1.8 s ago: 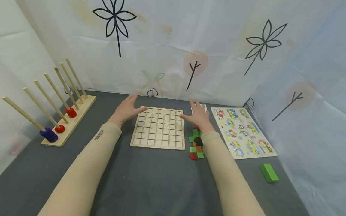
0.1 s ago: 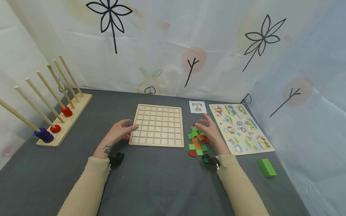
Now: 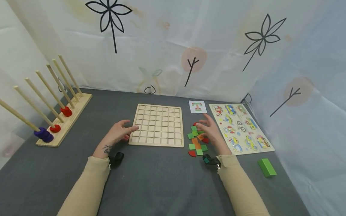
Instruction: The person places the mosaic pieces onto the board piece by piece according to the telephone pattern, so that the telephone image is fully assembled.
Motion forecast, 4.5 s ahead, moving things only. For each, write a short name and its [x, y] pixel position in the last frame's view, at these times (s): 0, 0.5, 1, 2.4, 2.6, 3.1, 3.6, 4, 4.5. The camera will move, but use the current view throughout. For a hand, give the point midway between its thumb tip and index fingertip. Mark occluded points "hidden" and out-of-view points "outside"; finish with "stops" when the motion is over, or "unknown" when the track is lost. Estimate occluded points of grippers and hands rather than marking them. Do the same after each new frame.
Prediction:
green square mosaic tile: [204, 148] [204, 148] [204, 148] [177, 116] [174, 117] [171, 118] stops
red quarter-circle mosaic tile: hidden [202, 126] [202, 126] [202, 126] [202, 126] [202, 126] [202, 126] [202, 126] [198, 120]
left hand: [132, 124] [134, 129] [134, 135] stops
right hand: [200, 119] [205, 125] [205, 147] [176, 116] [173, 116] [170, 117] [172, 117] [189, 115] [201, 127]

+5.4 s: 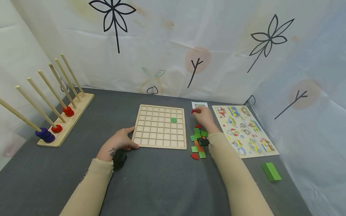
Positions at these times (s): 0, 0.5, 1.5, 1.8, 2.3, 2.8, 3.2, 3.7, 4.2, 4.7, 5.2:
red quarter-circle mosaic tile: [195, 111] [176, 111] [173, 114] stops
green square mosaic tile: [210, 135] [210, 135] [210, 135] [210, 135] [210, 135] [210, 135] [210, 135] [209, 135] [208, 123] [181, 111] [170, 112]
right hand: [193, 112] [175, 112] [172, 115] [172, 114] [184, 108] [208, 129] [212, 136] [209, 136] [206, 124] [179, 111] [169, 112]

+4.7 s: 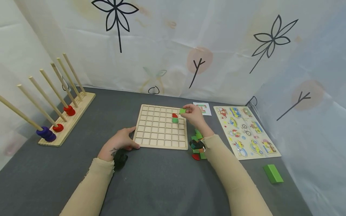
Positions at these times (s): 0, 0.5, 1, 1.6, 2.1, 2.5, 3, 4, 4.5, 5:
green square mosaic tile: [182, 111] [171, 112] [169, 114] stops
green square mosaic tile: [205, 134] [205, 134] [205, 134] [205, 134] [205, 134] [205, 134] [205, 134] [188, 117] [171, 110] [165, 113]
right hand: [181, 111] [170, 112] [168, 113] [173, 108] [199, 118] [208, 130] [208, 135] [188, 119] [171, 110] [164, 112]

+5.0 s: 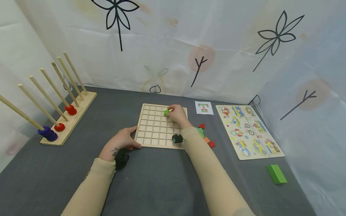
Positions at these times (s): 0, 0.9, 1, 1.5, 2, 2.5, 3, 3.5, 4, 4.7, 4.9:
light green square mosaic tile: [206, 155] [206, 155] [206, 155] [206, 155] [206, 155] [205, 156] [206, 157] [193, 133] [171, 114] [159, 111] [159, 112]
right hand: [166, 111] [174, 107] [184, 108] [208, 132] [210, 157] [207, 159] [208, 160] [193, 136] [171, 115] [160, 111] [159, 111]

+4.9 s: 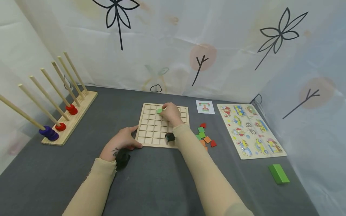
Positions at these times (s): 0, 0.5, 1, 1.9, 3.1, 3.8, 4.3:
red quarter-circle mosaic tile: [203, 125] [203, 125] [203, 125] [203, 125] [182, 110] [154, 109] [153, 110]
right hand: [160, 110] [159, 109] [173, 101] [203, 123] [181, 111] [153, 109] [151, 110]

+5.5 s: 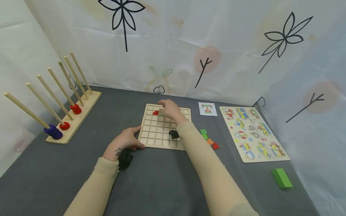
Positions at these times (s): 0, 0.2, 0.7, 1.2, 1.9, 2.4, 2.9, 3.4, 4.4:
light green square mosaic tile: [200, 151] [200, 151] [200, 151] [200, 151] [200, 151] [200, 151] [205, 133] [178, 105] [155, 118]
right hand: [158, 106] [170, 105] [204, 123] [208, 145] [200, 152] [201, 153] [206, 135] [178, 106] [155, 118]

